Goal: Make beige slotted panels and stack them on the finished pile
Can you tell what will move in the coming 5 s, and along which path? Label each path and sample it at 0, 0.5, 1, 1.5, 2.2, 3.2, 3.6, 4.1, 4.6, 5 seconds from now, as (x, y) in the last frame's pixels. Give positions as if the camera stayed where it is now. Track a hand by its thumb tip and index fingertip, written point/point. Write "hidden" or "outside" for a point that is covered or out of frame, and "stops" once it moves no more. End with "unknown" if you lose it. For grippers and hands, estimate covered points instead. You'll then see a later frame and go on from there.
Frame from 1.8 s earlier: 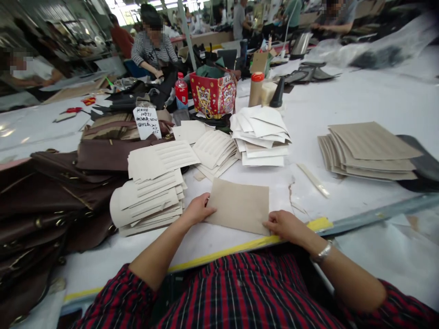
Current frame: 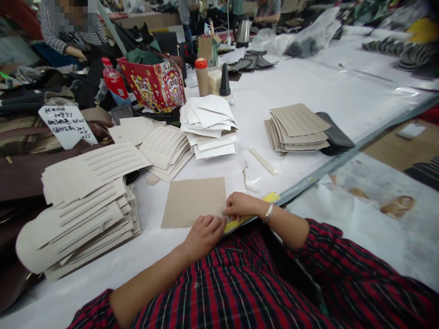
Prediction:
left hand: (221, 233)/(227, 223) (227, 225)/(226, 225) (227, 216)/(227, 209) (226, 217)/(223, 218) (225, 216)/(225, 210) (226, 215)/(227, 210) (183, 234)/(190, 225) (174, 239)/(182, 228) (184, 228)/(189, 223) (178, 232)/(176, 219)
right hand: (225, 212)/(230, 217) (226, 202)/(228, 203) (227, 194)/(226, 195) (227, 196)/(228, 198) (225, 190)/(227, 191) (225, 179)/(227, 177) (223, 217)/(217, 214) (211, 233)/(199, 227) (209, 227)/(200, 223) (208, 220)/(206, 217)

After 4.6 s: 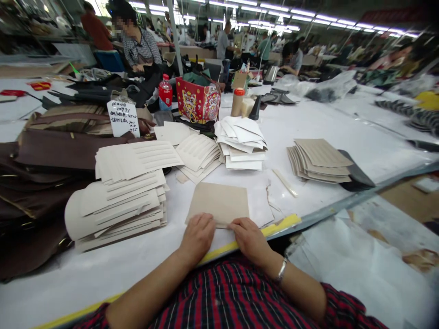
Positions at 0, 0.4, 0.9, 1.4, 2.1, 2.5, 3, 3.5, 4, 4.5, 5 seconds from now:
beige leather panel: (219, 205) (221, 204) (220, 204) (220, 205) (223, 203) (222, 206) (223, 207) (228, 205) (225, 207) stops
left hand: (213, 227)/(216, 224) (205, 230)/(204, 217) (185, 218)/(184, 210) (190, 214)/(189, 207) (200, 209)/(203, 205) (192, 216)/(191, 216) (196, 220)/(190, 221) (202, 219)/(200, 221) (197, 222)/(196, 224) (194, 227)/(192, 224) (192, 228)/(192, 221)
right hand: (236, 231)/(227, 226) (235, 225)/(232, 221) (236, 228)/(232, 220) (236, 228)/(231, 221) (242, 219)/(236, 214) (211, 232)/(202, 227) (213, 234)/(201, 226) stops

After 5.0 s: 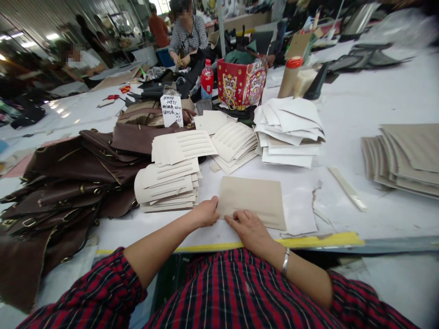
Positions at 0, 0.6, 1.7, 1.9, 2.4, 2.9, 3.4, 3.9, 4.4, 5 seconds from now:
flat ivory creasing tool: (347, 188) (347, 188) (347, 188) (347, 188) (347, 188) (347, 188) (347, 188) (347, 188) (347, 188) (339, 177)
left hand: (218, 215)/(219, 209) (218, 228)/(226, 221) (240, 218)/(245, 218) (239, 219)/(245, 214) (249, 210)/(249, 199) (253, 207)/(248, 192) (250, 194)/(253, 185) (238, 192)/(239, 183) (240, 202)/(239, 191) (244, 217)/(244, 198)
right hand: (237, 227)/(226, 218) (244, 230)/(234, 220) (262, 215)/(255, 206) (261, 215)/(257, 206) (259, 207)/(257, 199) (257, 200)/(257, 191) (258, 190)/(254, 184) (287, 199)/(276, 189) (251, 220)/(251, 200) (347, 183)/(348, 176)

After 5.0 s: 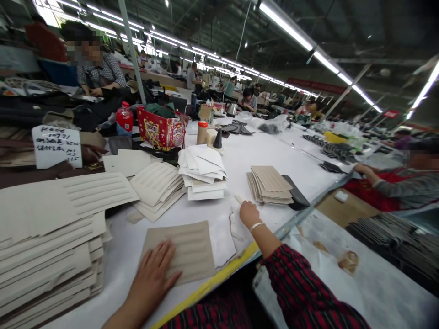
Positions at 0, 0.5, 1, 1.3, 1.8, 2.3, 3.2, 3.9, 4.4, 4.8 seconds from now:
beige leather panel: (178, 252) (178, 249) (178, 249) (178, 249) (179, 251) (178, 251) (168, 271) (165, 259) (160, 263) (161, 263)
flat ivory creasing tool: (241, 203) (249, 212) (212, 211) (209, 210) (211, 232) (177, 254) (202, 224) (186, 210) (175, 210) (204, 246)
left hand: (176, 273)/(173, 248) (180, 267)/(175, 243) (181, 270)/(176, 243) (181, 270)/(175, 243) (156, 260)/(156, 239) (152, 262)/(156, 243) (184, 292)/(189, 263) (190, 268)/(188, 243) (173, 284)/(178, 252) (171, 284)/(164, 246)
right hand: (245, 208)/(244, 202) (242, 206)/(238, 212) (205, 208)/(207, 214) (202, 210)/(206, 218) (198, 233)/(197, 237) (159, 255)/(161, 262) (192, 231)/(189, 230) (175, 214)/(175, 217) (165, 215)/(167, 220) (188, 246)/(189, 254)

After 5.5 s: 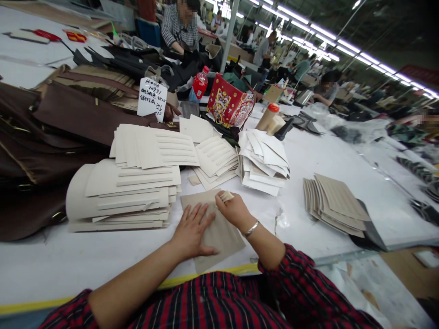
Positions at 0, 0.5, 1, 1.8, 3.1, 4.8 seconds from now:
beige leather panel: (211, 228) (215, 227) (214, 227) (217, 225) (222, 224) (352, 201)
flat ivory creasing tool: (225, 197) (224, 205) (232, 230) (225, 222) (206, 218) hidden
left hand: (216, 254)/(214, 214) (216, 254)/(209, 210) (201, 253)/(204, 210) (202, 256)/(202, 207) (192, 222)/(203, 202) (195, 167)/(196, 154)
right hand: (222, 204)/(220, 208) (217, 210)/(216, 215) (217, 226)/(216, 232) (211, 223)/(211, 228) (195, 224)/(194, 228) unknown

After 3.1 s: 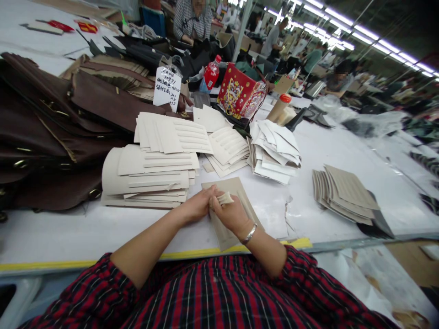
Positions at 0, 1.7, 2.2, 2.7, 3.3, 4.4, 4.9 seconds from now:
beige leather panel: (232, 212) (363, 190) stops
beige leather panel with white back: (279, 138) (279, 138) (280, 134) (280, 134) (254, 204) hidden (242, 213)
cream slotted backing card: (187, 136) (191, 135) (230, 145) (241, 194) stops
flat ivory creasing tool: (224, 199) hidden hidden hidden (313, 204) stops
translucent backing paper: hidden hidden hidden hidden (306, 203) (340, 237) (393, 289)
left hand: (210, 203)/(219, 186) (213, 153)/(213, 141) (238, 158)/(253, 151) (251, 193)/(249, 185) (245, 202)/(252, 215) unknown

